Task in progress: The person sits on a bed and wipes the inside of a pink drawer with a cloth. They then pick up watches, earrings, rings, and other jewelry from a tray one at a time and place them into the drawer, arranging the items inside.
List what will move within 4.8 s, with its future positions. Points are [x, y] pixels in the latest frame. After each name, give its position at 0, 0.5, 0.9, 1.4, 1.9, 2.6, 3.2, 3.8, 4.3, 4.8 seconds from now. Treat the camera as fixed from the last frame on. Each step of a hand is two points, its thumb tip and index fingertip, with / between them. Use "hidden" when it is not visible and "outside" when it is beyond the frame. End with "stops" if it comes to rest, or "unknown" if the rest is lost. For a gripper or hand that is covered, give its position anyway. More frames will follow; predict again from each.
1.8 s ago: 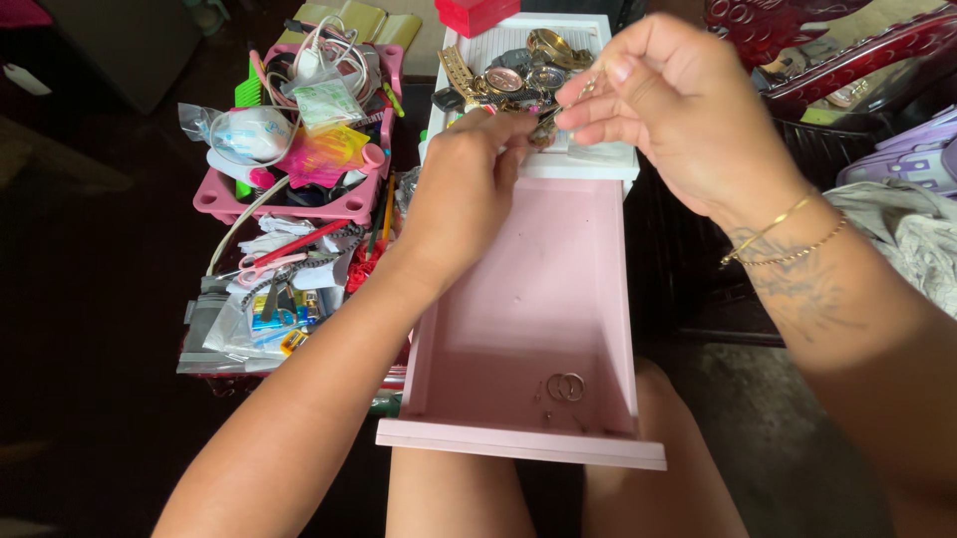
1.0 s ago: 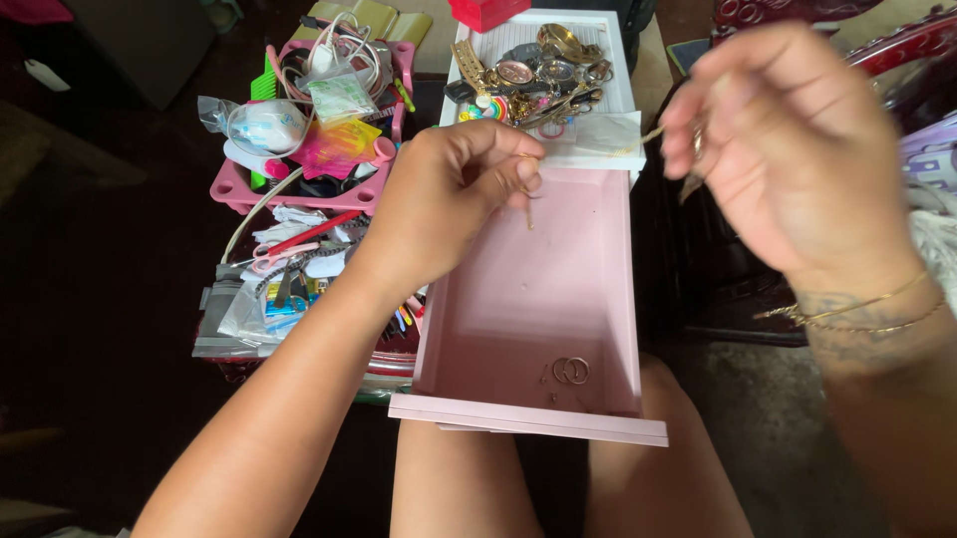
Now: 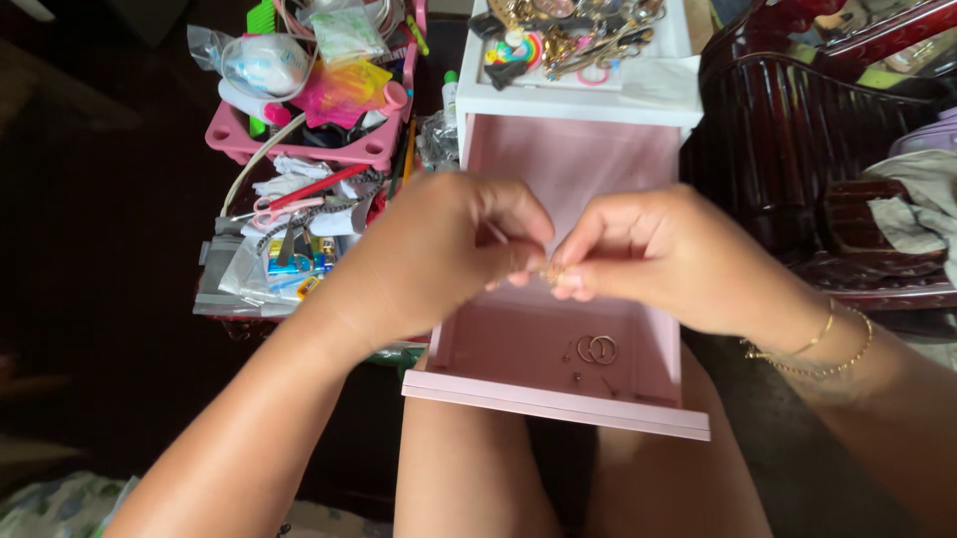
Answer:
gold dangling earring: [558, 276] [543, 329] [532, 373] stops
gold dangling earring: [543, 273] [522, 321] [506, 359] stops
pearl flower hair clip: [588, 58] [588, 58] [588, 58] [588, 58] [620, 43] outside [657, 5] outside outside [591, 196]
black gem and pearl hair clip: hidden hidden hidden hidden hidden hidden [614, 33] [611, 38] [657, 39] [556, 219]
left hand: [524, 257]/[533, 253] [506, 381]/[524, 378] [518, 334]/[526, 321] [528, 92]/[524, 84] [565, 70]/[555, 65] [581, 31]/[581, 19] [580, 56]/[568, 41] [598, 77]/[594, 44] [617, 99]/[588, 75] [523, 219]/[510, 218]
right hand: [570, 279]/[560, 274] [558, 397]/[536, 385] [619, 312]/[600, 295] [623, 90]/[624, 76] [632, 53]/[620, 38] [666, 21]/outside [651, 33]/[653, 8] [648, 27]/[654, 3] [759, 63]/[747, 44] [600, 214]/[594, 171]

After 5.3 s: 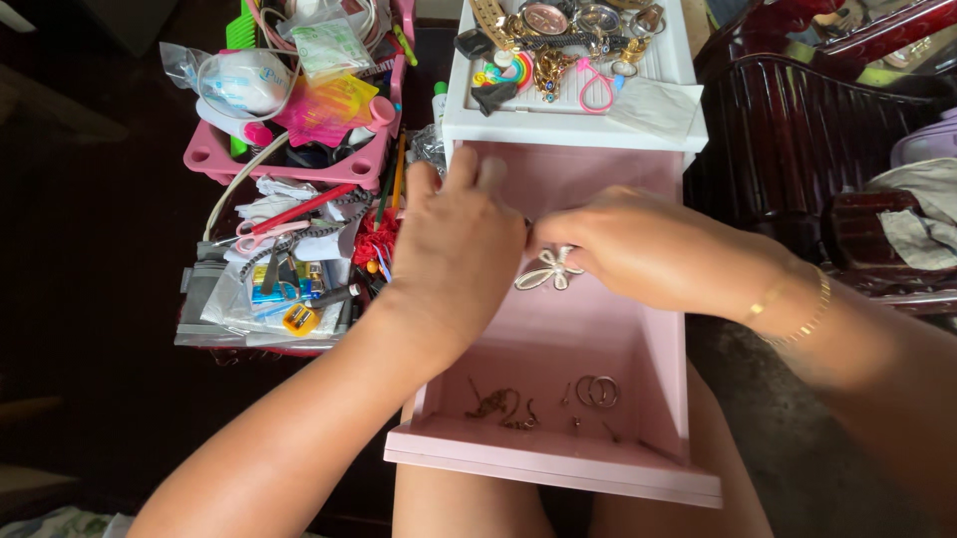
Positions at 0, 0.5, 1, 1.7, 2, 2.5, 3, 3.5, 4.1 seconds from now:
pearl flower hair clip: [550, 269] [527, 252] [514, 265] stops
black gem and pearl hair clip: [531, 236] [509, 229] [490, 244] [462, 267] stops
beaded gold bracelet: [550, 73] [550, 73] [550, 73] [550, 73] [541, 72] [544, 75] [607, 46] [599, 274] [568, 366]
left hand: [504, 239]/[487, 227] [497, 209]/[520, 215] [480, 233]/[480, 241] [508, 84]/[520, 72] [511, 68]/[531, 47] [516, 77]/[531, 57] [562, 55]/[570, 24] [577, 282]/[601, 247] [520, 382]/[526, 354]
right hand: [570, 263]/[541, 251] [567, 238]/[559, 222] [539, 275]/[528, 252] [603, 68]/[599, 57] [574, 70]/[562, 52] [570, 57]/[576, 52] outside [673, 232]/[665, 222] [617, 338]/[620, 321]

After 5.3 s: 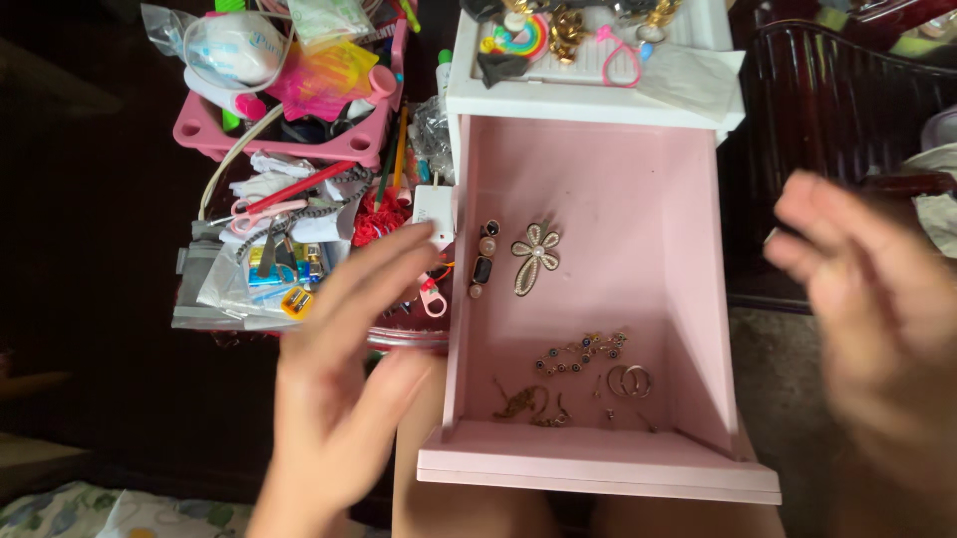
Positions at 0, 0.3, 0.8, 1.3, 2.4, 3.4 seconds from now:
black cord bracelet with gold ends: outside outside [619, 7] outside [521, 341] [531, 344]
left hand: [438, 345]/[432, 237] [562, 108]/[585, 81] [560, 3]/outside outside [494, 291]/[513, 288] [500, 35]/[508, 9]
right hand: [814, 259]/[813, 196] [760, 71]/[763, 47] [645, 22]/[646, 3] [635, 5]/outside [573, 327]/[571, 306] [589, 27]/[588, 20]

